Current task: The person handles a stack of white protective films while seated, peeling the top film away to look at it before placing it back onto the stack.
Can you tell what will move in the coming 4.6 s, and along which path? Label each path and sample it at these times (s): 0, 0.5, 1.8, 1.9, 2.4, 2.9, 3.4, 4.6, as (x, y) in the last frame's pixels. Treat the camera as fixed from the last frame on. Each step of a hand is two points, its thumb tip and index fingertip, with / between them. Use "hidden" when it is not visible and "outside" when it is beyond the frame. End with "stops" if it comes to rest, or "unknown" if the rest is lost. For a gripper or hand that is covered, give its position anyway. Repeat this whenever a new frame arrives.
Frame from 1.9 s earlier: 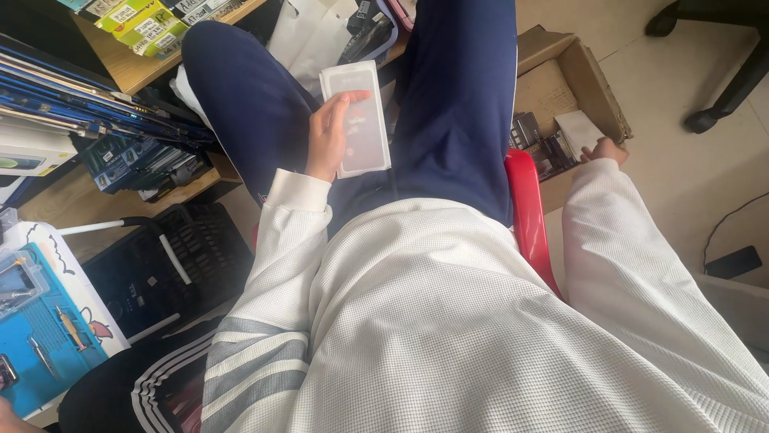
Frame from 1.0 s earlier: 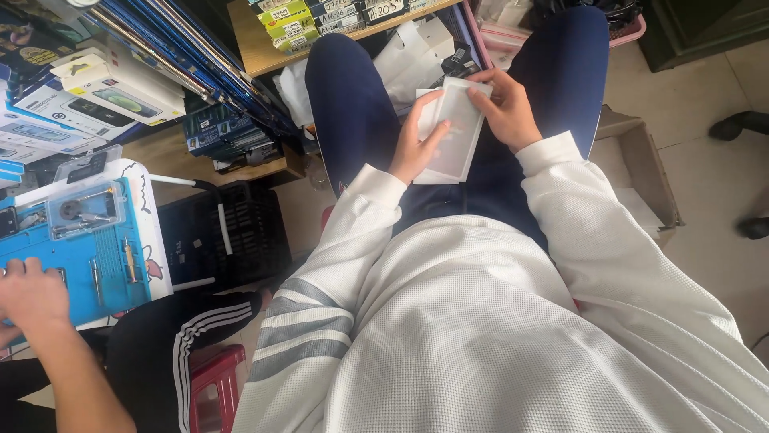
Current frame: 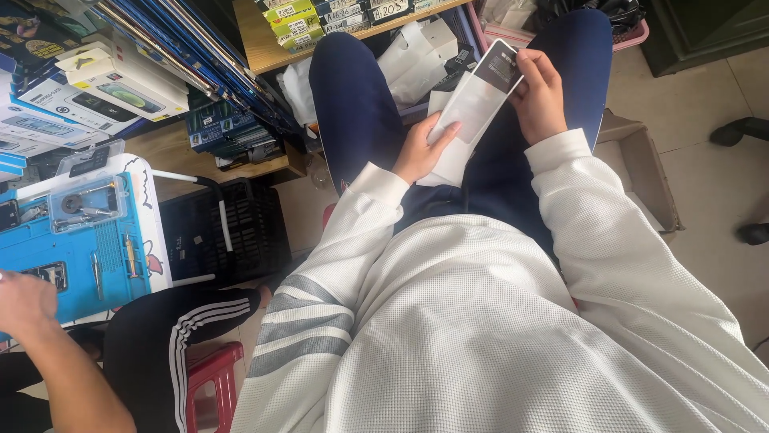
dark printed screen protector: (485, 89) (525, 43) (461, 70) (466, 71) (471, 76) (477, 79) (474, 79) (468, 73)
translucent protective sleeve: (463, 127) (448, 117) (441, 109) (443, 113) (448, 117) (451, 121) (450, 121) (444, 116)
left hand: (459, 125)/(462, 121) (441, 112)/(445, 108) (434, 100)/(445, 109) (437, 102)/(448, 111) (439, 111)/(450, 107) (445, 114)/(454, 109) (443, 106)/(452, 121) (436, 109)/(446, 101)
right hand: (519, 56)/(517, 63) (557, 42)/(550, 35) (452, 117)/(432, 106) (463, 101)/(445, 92) (470, 94)/(460, 63) (490, 72)/(483, 42) (451, 123)/(434, 96) (478, 87)/(463, 64)

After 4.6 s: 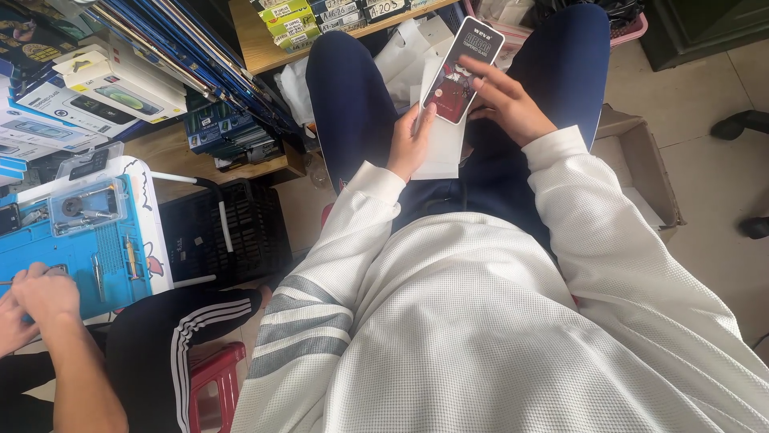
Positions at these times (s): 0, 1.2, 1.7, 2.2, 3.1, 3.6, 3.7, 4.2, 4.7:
right hand: (474, 83)/(458, 60) (489, 66)/(484, 40) (451, 126)/(430, 102) (487, 68)/(498, 23) (489, 65)/(504, 22) (455, 118)/(435, 104) (465, 100)/(445, 84) (461, 104)/(451, 67) (461, 100)/(444, 94)

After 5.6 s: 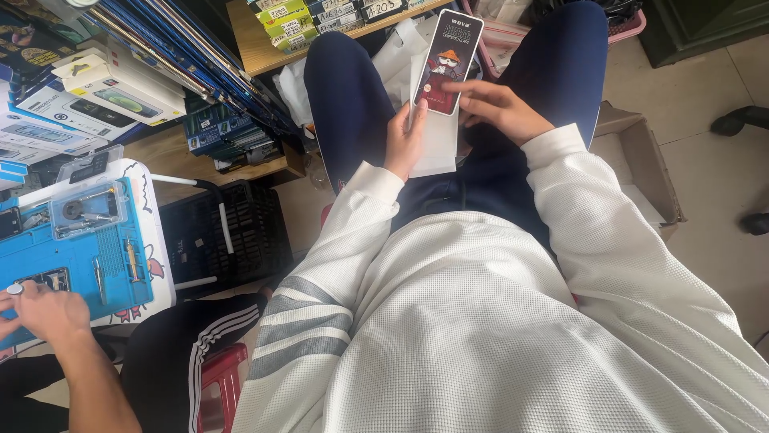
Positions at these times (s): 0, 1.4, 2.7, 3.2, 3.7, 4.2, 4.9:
dark printed screen protector: (448, 63) (513, 37) (452, 111) (444, 132) (458, 116) hidden hidden
translucent protective sleeve: (434, 108) (447, 133) (446, 133) (444, 130) (459, 114) (683, 79) (649, 220)
white protective sleeve: (433, 137) (431, 135) (429, 135) (429, 133) (435, 135) (441, 132) (451, 134)
left hand: (425, 102)/(433, 95) (446, 116)/(452, 113) (441, 112)/(451, 117) (436, 106)/(446, 116) (438, 107)/(444, 121) (438, 109)/(456, 111) (451, 112)/(465, 108)
right hand: (460, 102)/(442, 89) (511, 48)/(511, 42) (473, 79)/(469, 70) (460, 101)/(464, 93) (474, 80)/(470, 73) (714, 103)/(720, 93) (642, 238)/(657, 237)

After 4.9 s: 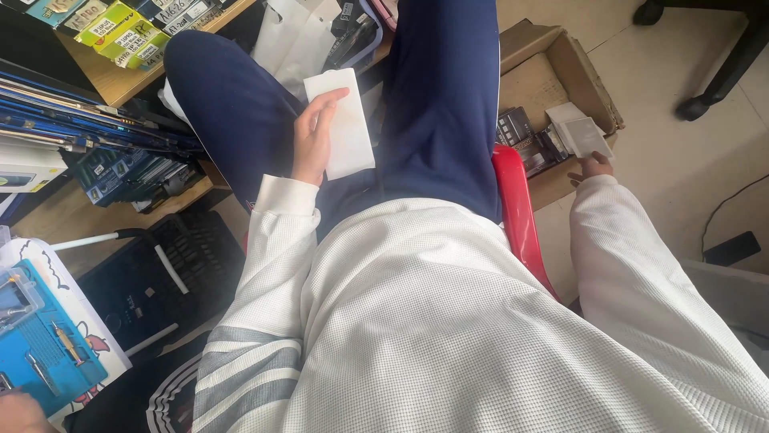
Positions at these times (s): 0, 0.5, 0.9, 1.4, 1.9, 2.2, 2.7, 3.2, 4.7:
translucent protective sleeve: (584, 138) (569, 144) (544, 152) stops
white protective sleeve: (341, 124) (339, 127) (334, 127) (341, 122) (342, 116) (324, 114) (338, 127) (322, 126) (337, 128)
white screen protector with gold logo: hidden hidden hidden hidden (334, 61) (364, 5) (337, 57) (305, 55) (330, 60)
left hand: (331, 100)/(347, 90) (331, 112)/(341, 93) (330, 113)/(317, 73) (344, 117)/(348, 107) (339, 114)/(345, 105) (312, 101)/(321, 98) (324, 106)/(335, 92) (302, 99)/(325, 102) (321, 105)/(333, 90)
right hand: (580, 160)/(595, 154) (551, 21)/(548, 13) (332, 78)/(322, 75) (338, 62)/(345, 72) (342, 45)/(337, 49) outside (351, 33)/(353, 9) (315, 106)/(295, 89) (323, 65)/(306, 32)

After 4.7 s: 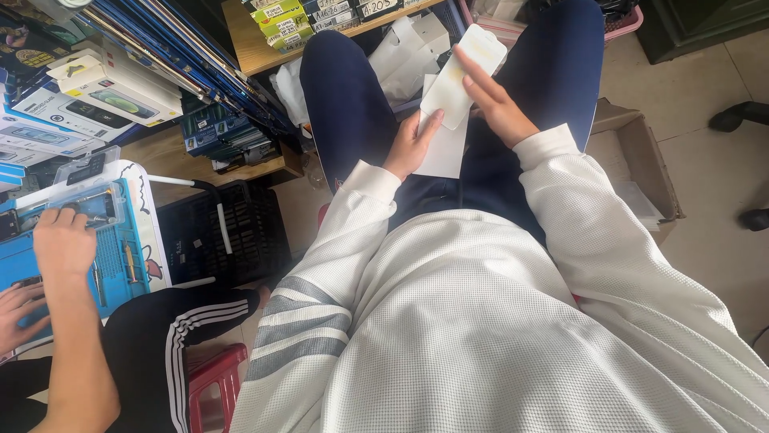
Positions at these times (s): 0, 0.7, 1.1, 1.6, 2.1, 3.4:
white screen protector with gold logo: (464, 77) (468, 79) (460, 71) (466, 78) (454, 66) (449, 66)
right hand: (465, 77)/(454, 49) (488, 57)/(488, 24) (443, 119)/(420, 99) (484, 59)/(491, 20) (450, 98)/(429, 92) (470, 76)/(452, 60)

